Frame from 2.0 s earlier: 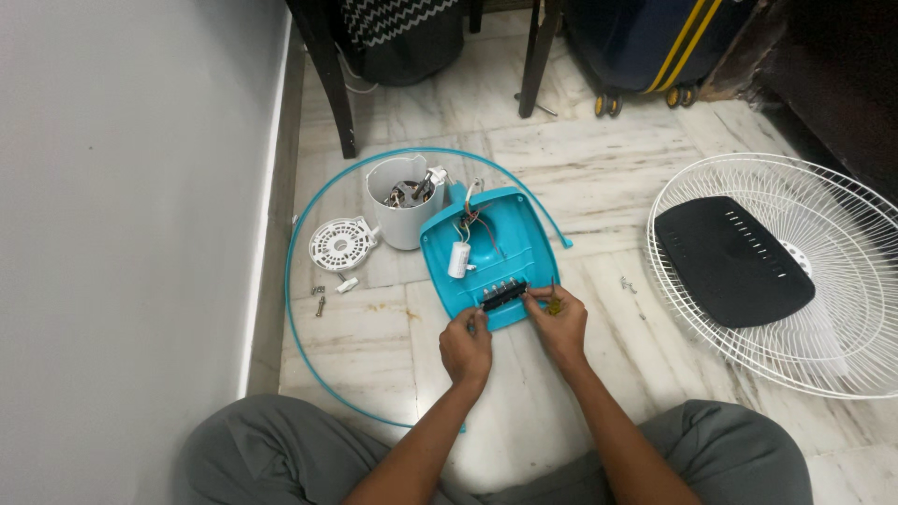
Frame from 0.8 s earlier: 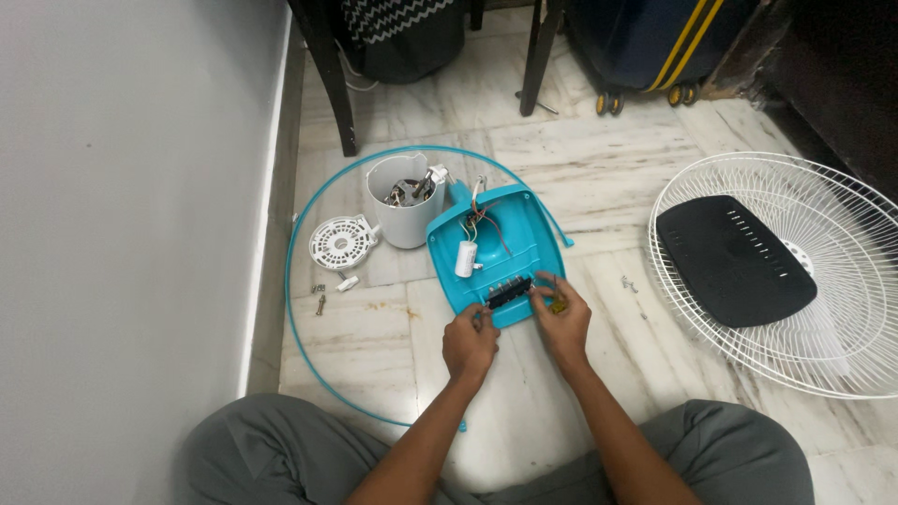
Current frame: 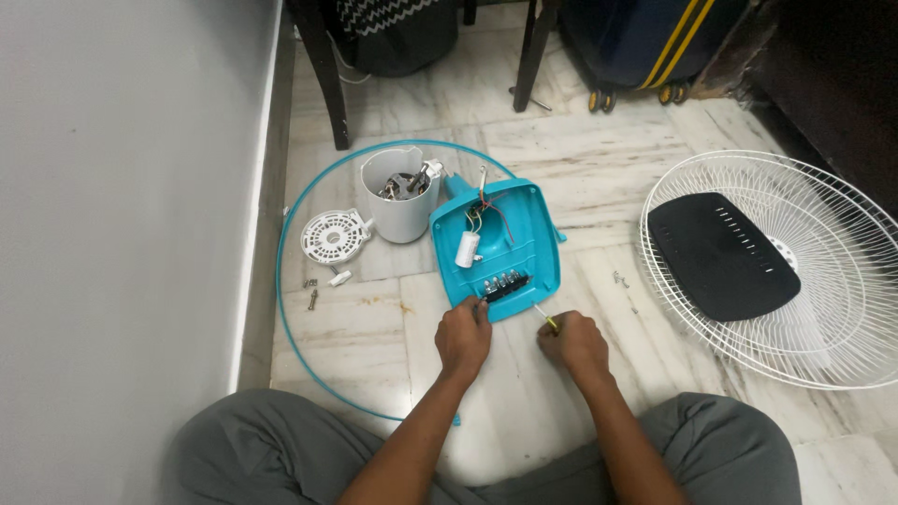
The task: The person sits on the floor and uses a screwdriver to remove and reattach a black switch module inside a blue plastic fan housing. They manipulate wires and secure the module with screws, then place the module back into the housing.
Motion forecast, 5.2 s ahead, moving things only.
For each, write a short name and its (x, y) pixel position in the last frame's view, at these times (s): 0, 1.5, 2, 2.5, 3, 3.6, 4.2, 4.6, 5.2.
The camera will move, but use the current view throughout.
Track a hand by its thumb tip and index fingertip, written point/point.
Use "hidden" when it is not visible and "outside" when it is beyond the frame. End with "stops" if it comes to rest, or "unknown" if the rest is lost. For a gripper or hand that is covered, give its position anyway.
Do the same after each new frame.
yellow-handled screwdriver: (550, 321) (551, 296) (558, 294) stops
left hand: (483, 303)/(482, 308) (491, 310)/(487, 311) (482, 299)/(477, 295) (484, 298)/(476, 283) (482, 292)/(477, 284) (480, 290)/(478, 285) (483, 303)/(476, 289) (481, 299)/(475, 289) (497, 298)/(490, 274)
right hand: (544, 334)/(547, 332) (527, 287)/(530, 283) (527, 289)/(527, 278) (529, 281)/(529, 270) (529, 280)/(529, 268) (526, 276)/(529, 262) (526, 283)/(529, 269) stops

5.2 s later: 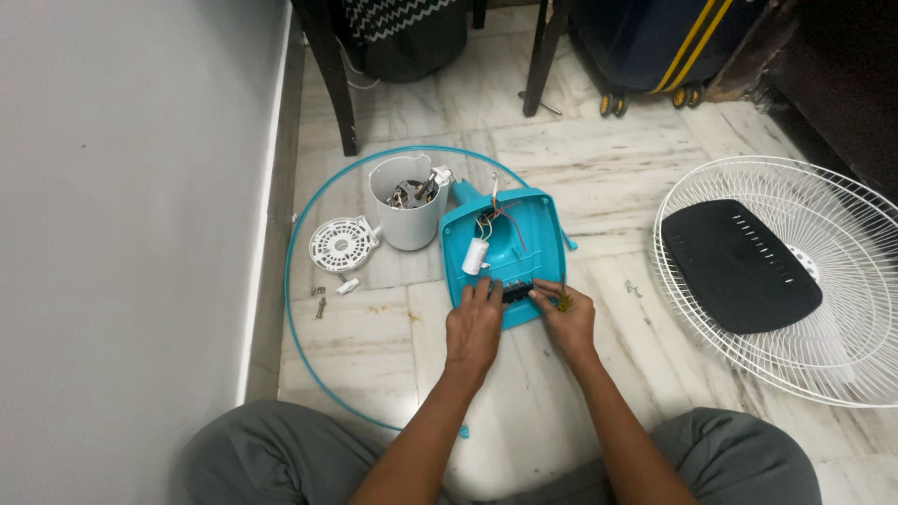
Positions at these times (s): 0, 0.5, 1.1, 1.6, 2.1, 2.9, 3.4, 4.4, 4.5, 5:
yellow-handled screwdriver: (563, 300) (564, 301) (564, 301) (561, 334) (573, 310) (567, 306) (566, 307) (563, 320) stops
left hand: (503, 308)/(496, 284) (488, 306)/(498, 261) (509, 300)/(492, 252) stops
right hand: (532, 293)/(536, 279) (532, 293)/(535, 280) (532, 294)/(536, 280) (550, 353)/(552, 346) (546, 301)/(547, 295) (541, 293)/(543, 287) (541, 294)/(544, 289) (560, 330)/(564, 316) stops

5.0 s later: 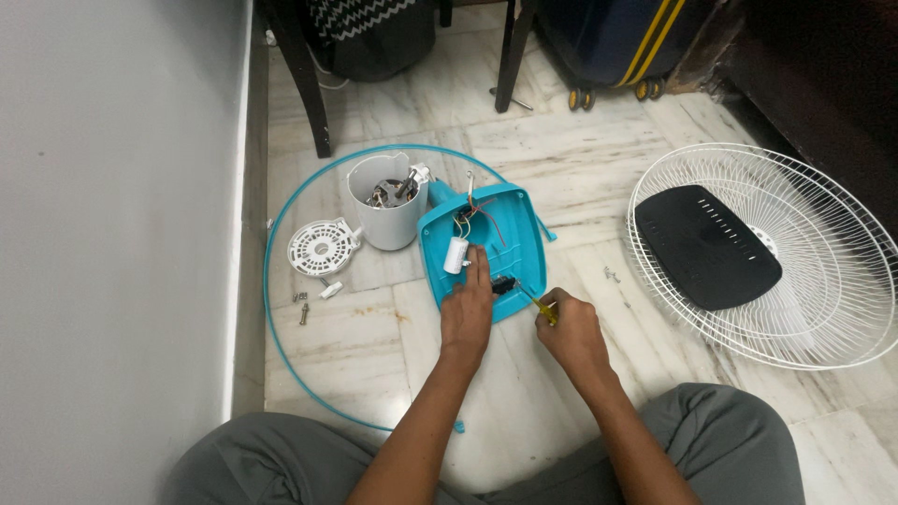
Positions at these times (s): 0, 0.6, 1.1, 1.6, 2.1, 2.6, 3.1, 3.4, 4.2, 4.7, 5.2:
right hand: (543, 317)/(546, 303) (545, 316)/(548, 302) (545, 313)/(545, 301) (540, 302)/(542, 296) (537, 298)/(543, 301) (533, 302)/(542, 295) (542, 296)/(534, 306) (534, 306)/(540, 299) (533, 300)/(542, 295) (543, 289)/(533, 304) (534, 297)/(539, 298)

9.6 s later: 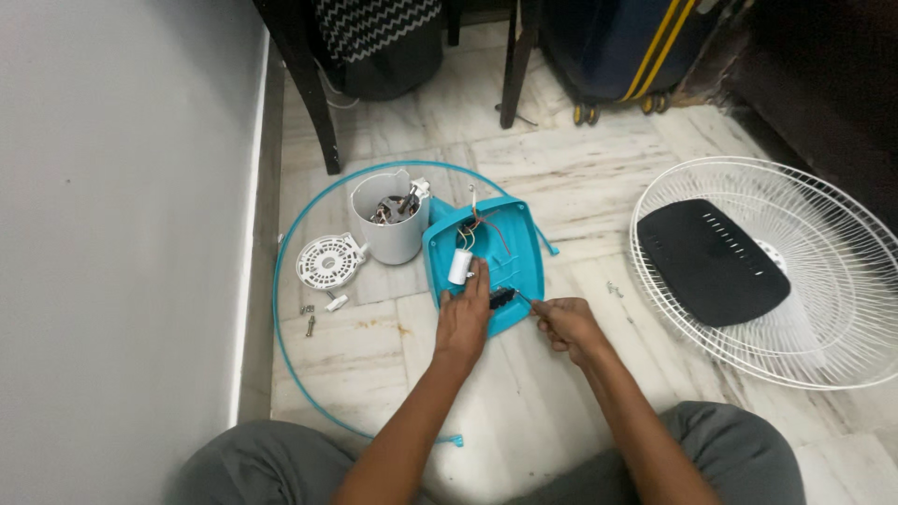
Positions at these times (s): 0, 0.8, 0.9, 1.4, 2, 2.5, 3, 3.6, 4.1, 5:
yellow-handled screwdriver: (533, 306) (644, 314) (641, 314) (587, 320) (510, 326) (514, 322) (510, 325) (516, 330) (511, 343) (509, 342)
left hand: (488, 315)/(478, 264) (482, 326)/(477, 312) (468, 319)/(453, 310) (461, 309)/(438, 292) (463, 310)/(452, 281) stops
right hand: (535, 303)/(535, 314) (637, 321)/(647, 320) (635, 317)/(650, 325) (561, 317)/(563, 314) (485, 325)/(486, 314) (486, 321)/(487, 312) (483, 319)/(486, 313) (483, 323)/(495, 325) (508, 350)/(512, 338) (508, 350)/(510, 337)

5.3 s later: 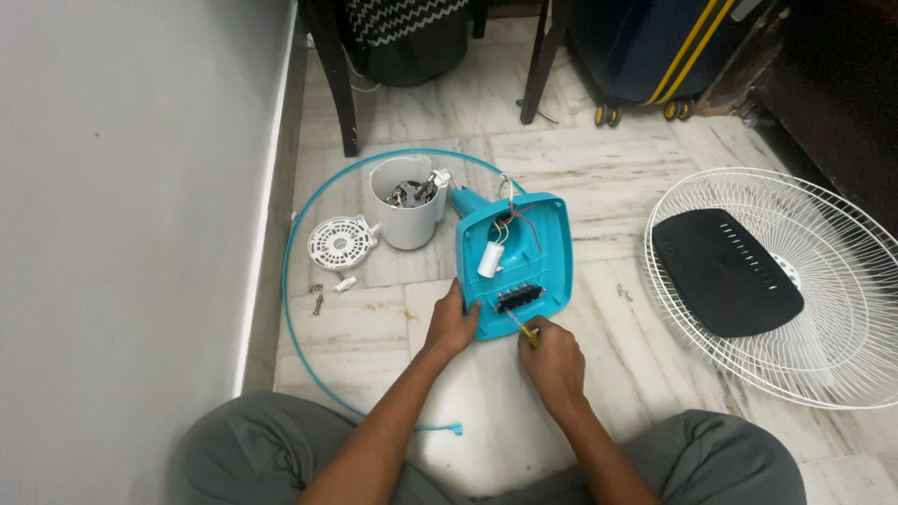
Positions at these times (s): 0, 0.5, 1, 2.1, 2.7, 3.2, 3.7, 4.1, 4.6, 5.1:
left hand: (478, 302)/(467, 277) (482, 307)/(472, 284) (484, 305)/(476, 293) (482, 305)/(474, 296) (482, 305)/(473, 294) (483, 306)/(474, 293) (495, 312)/(476, 293) stops
right hand: (523, 336)/(527, 331) (511, 319)/(524, 316) (504, 314)/(504, 305) (500, 315)/(501, 305) (501, 314)/(501, 305) (500, 311)/(503, 308) (500, 310)/(510, 316) (506, 311)/(509, 319) (521, 338)/(528, 329) (520, 336)/(527, 327)

